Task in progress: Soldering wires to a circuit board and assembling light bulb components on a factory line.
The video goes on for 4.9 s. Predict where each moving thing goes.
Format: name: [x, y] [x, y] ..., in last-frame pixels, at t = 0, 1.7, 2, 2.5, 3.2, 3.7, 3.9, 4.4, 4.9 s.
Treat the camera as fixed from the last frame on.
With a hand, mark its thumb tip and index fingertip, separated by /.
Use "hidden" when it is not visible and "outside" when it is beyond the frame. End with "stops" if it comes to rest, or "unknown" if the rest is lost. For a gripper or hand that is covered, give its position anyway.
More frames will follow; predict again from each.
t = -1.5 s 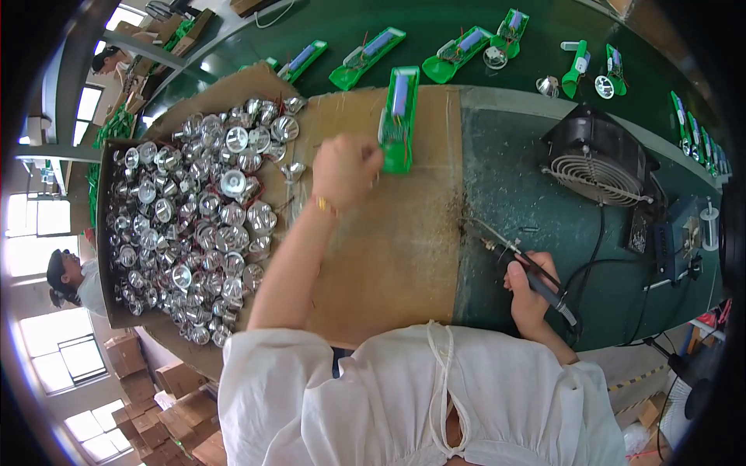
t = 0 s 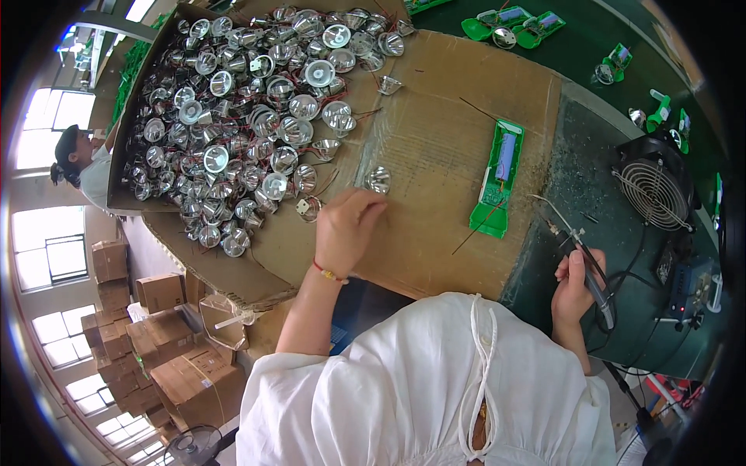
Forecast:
soldering iron with solder feeder: [586, 275] [572, 279] [570, 278] [562, 275] [557, 264] [565, 262] [569, 264] [578, 275] [574, 277]
green housing with battery and board: [498, 178] [498, 178] [498, 178] [498, 178] [498, 178] [498, 178] [498, 178] [556, 127] [618, 86]
silver reflector cup with wires: [378, 179] [444, 174] hidden hidden hidden hidden hidden hidden [588, 80]
left hand: [379, 206]/[379, 196] [459, 203]/[467, 189] [447, 199]/[448, 193] [463, 203]/[460, 197] [469, 203]/[458, 208] [469, 202]/[457, 207] [469, 202]/[457, 206] [518, 141]/[511, 142] [536, 51]/[527, 32]
right hand: [577, 249]/[578, 247] [549, 261]/[560, 258] [549, 261]/[559, 258] [541, 259]/[552, 255] [532, 245]/[542, 244] [547, 242]/[551, 241] [552, 245]/[557, 243] [560, 248]/[566, 250] [553, 253]/[562, 252]

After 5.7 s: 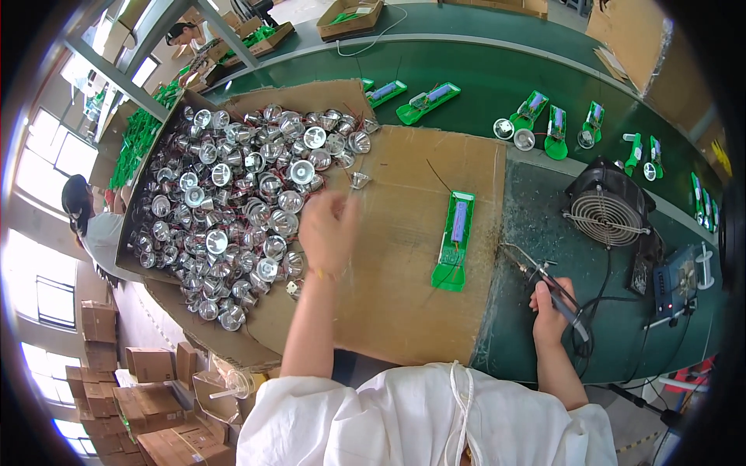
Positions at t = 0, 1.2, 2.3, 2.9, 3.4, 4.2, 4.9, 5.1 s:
soldering iron with solder feeder: [558, 299] [529, 322] [524, 315] [525, 305] [539, 311] [544, 310] [548, 302] [534, 316]
green housing with battery and board: [428, 103] [428, 103] [428, 103] [428, 103] [428, 103] [467, 109] [432, 247] [432, 247]
left hand: [361, 199]/[348, 200] [432, 266]/[427, 269] [437, 261]/[429, 269] [439, 263]/[433, 271] [439, 263]/[431, 267] [450, 137]/[449, 112] [351, 216]/[345, 216] [392, 266]/[389, 265]
right hand: [541, 280]/[544, 282] [506, 310]/[517, 305] [501, 305]/[513, 298] [500, 290]/[509, 289] [522, 295]/[529, 292] [521, 291]/[529, 291] [530, 282]/[535, 282] [513, 301]/[521, 297]

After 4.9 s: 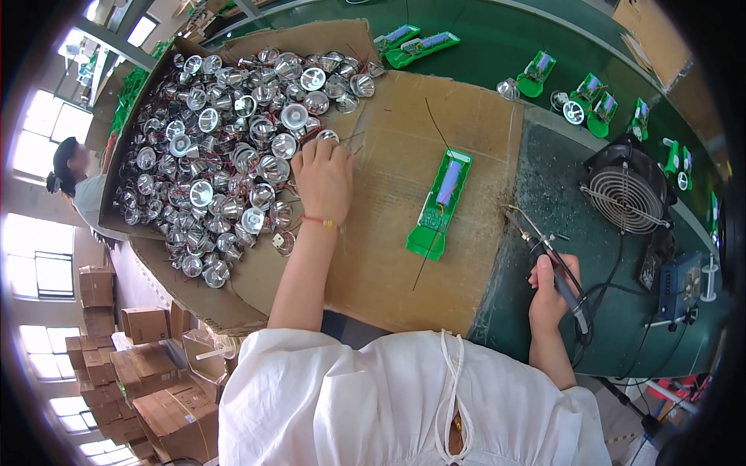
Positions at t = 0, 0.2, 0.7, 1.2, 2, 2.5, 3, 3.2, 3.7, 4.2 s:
soldering iron with solder feeder: [559, 281] [545, 293] [513, 289] [518, 280] [523, 286] [519, 289] [526, 289] [530, 289] [553, 291] [551, 289]
green housing with battery and board: [441, 203] [441, 203] [441, 203] [441, 203] [441, 203] [441, 203] [441, 203] [441, 203] [470, 178] [475, 176]
silver reflector cup with wires: hidden [396, 251] [395, 231] hidden hidden hidden hidden hidden [451, 219] [462, 214]
left hand: [355, 161]/[348, 161] [396, 219]/[392, 218] [417, 223]/[411, 227] [419, 223]/[414, 225] [420, 222]/[414, 224] [428, 232]/[423, 231] [427, 231]/[421, 232] [427, 230]/[421, 231] [433, 209]/[427, 210] [441, 207]/[437, 209]
right hand: [543, 255]/[548, 256] [524, 274]/[532, 270] [485, 269]/[498, 267] [493, 258]/[502, 260] [500, 266]/[508, 267] [493, 268]/[505, 269] [502, 270]/[512, 268] [508, 269]/[518, 268] [532, 268]/[538, 269] [531, 266]/[539, 268]

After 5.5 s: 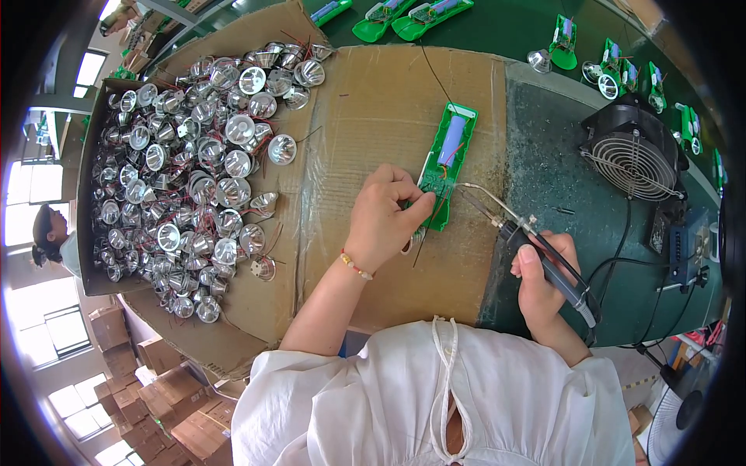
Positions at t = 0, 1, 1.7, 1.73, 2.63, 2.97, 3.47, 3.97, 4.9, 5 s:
soldering iron with solder feeder: [549, 269] [554, 268] [565, 257] [564, 259] [533, 280] [534, 275] [539, 273] [530, 272] [551, 272] [547, 272]
green housing with battery and board: [431, 16] [461, 6] [444, 188] stops
silver reflector cup with wires: [413, 239] [514, 54] stops
silver reflector cup with wires: [281, 149] [281, 149] [281, 149] [281, 149] [418, 273] [417, 274] [417, 272] [418, 270] [411, 261] [411, 261]
left hand: [428, 198]/[421, 204] [459, 37]/[443, 36] [396, 186]/[381, 190] [373, 169]/[359, 173] [428, 222]/[423, 207] [429, 222]/[417, 184] [427, 222]/[412, 173] [429, 224]/[413, 171] [384, 293]/[379, 288] [390, 294]/[386, 290]
right hand: [521, 248]/[534, 244] [526, 244]/[535, 243] [546, 235]/[551, 233] [546, 234]/[551, 233] [503, 263]/[515, 257] [501, 258]/[513, 253] [510, 256]/[520, 247] [500, 254]/[509, 250] [524, 253]/[533, 247] [521, 254]/[528, 246]

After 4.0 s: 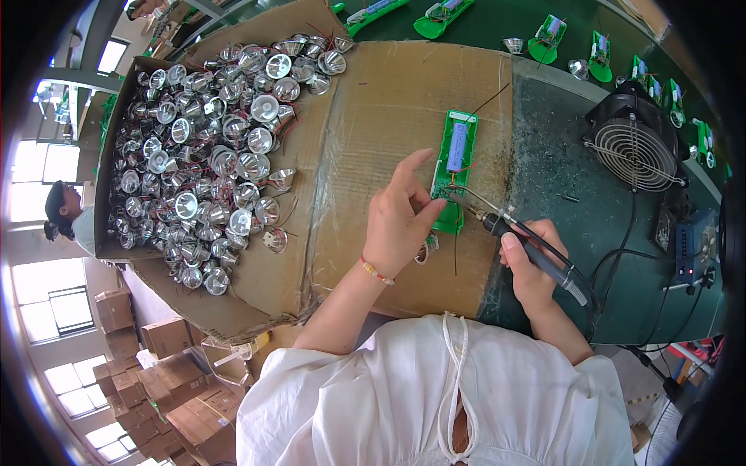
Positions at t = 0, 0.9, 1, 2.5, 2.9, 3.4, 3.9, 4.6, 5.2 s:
soldering iron with solder feeder: [535, 254] [556, 255] [551, 254] [548, 264] [555, 262] [563, 252] [571, 251] [558, 258] [535, 263]
green housing with battery and board: [442, 15] [442, 15] [442, 15] [442, 15] [442, 15] [497, 3] [469, 55] [450, 177] [450, 177]
silver reflector cup with wires: [425, 248] [420, 239] [420, 239] [425, 245] [420, 243] [531, 59] stops
left hand: [438, 203]/[425, 152] [391, 267]/[387, 263] [397, 271]/[393, 267] [441, 211]/[436, 210] [434, 201]/[430, 203] [491, 36]/[476, 31] [468, 103]/[442, 96] [347, 131]/[343, 129] [434, 209]/[424, 214]
right hand: [505, 235]/[515, 232] [529, 235]/[538, 230] [526, 235]/[533, 228] [523, 243]/[531, 238] [529, 238]/[539, 235] [541, 226]/[548, 226] [547, 219]/[550, 219] [532, 234]/[538, 231] [505, 245]/[518, 240]

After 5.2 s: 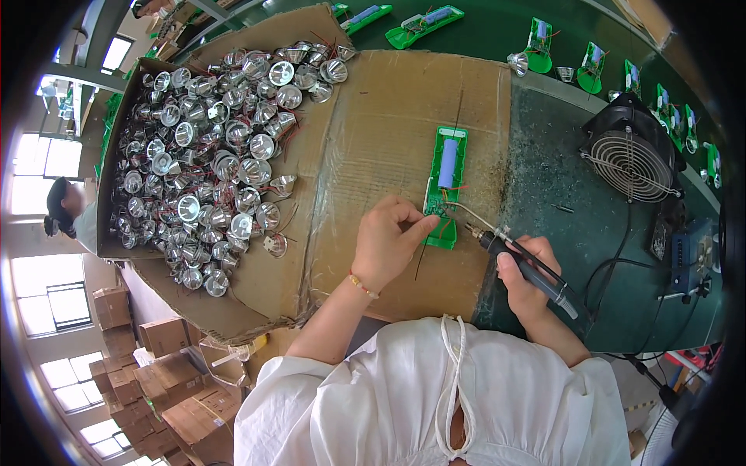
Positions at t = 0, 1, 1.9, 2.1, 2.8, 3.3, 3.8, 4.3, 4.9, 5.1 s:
soldering iron with solder feeder: [528, 271] [537, 269] [539, 277] [536, 276] [550, 273] [549, 259] [537, 246] [540, 238] [539, 219] [537, 223]
green housing with battery and board: [444, 188] [444, 188] [444, 188] [444, 188] [444, 188] [483, 90] [519, 33] stops
green housing with battery and board: [423, 26] [423, 26] [423, 26] [423, 26] [423, 26] [423, 26] [483, 23] [446, 89] [454, 197] [454, 197]
silver reflector cup with wires: hidden hidden hidden hidden hidden [468, 158] [496, 50] stops
left hand: [430, 217]/[420, 222] [437, 219]/[422, 223] [442, 224]/[431, 226] [442, 224]/[430, 226] [437, 223]/[426, 228] [438, 117]/[434, 119] [449, 21]/outside [416, 117]/[402, 84] [276, 129]/[255, 115] [284, 141]/[272, 131]
right hand: [498, 254]/[511, 249] [513, 249]/[521, 245] [513, 258]/[523, 254] [508, 259]/[521, 256] [526, 251]/[536, 248] [527, 225]/[530, 225] [520, 217]/[525, 221] [525, 207]/[527, 212] [527, 194]/[527, 199] [528, 197]/[526, 200]

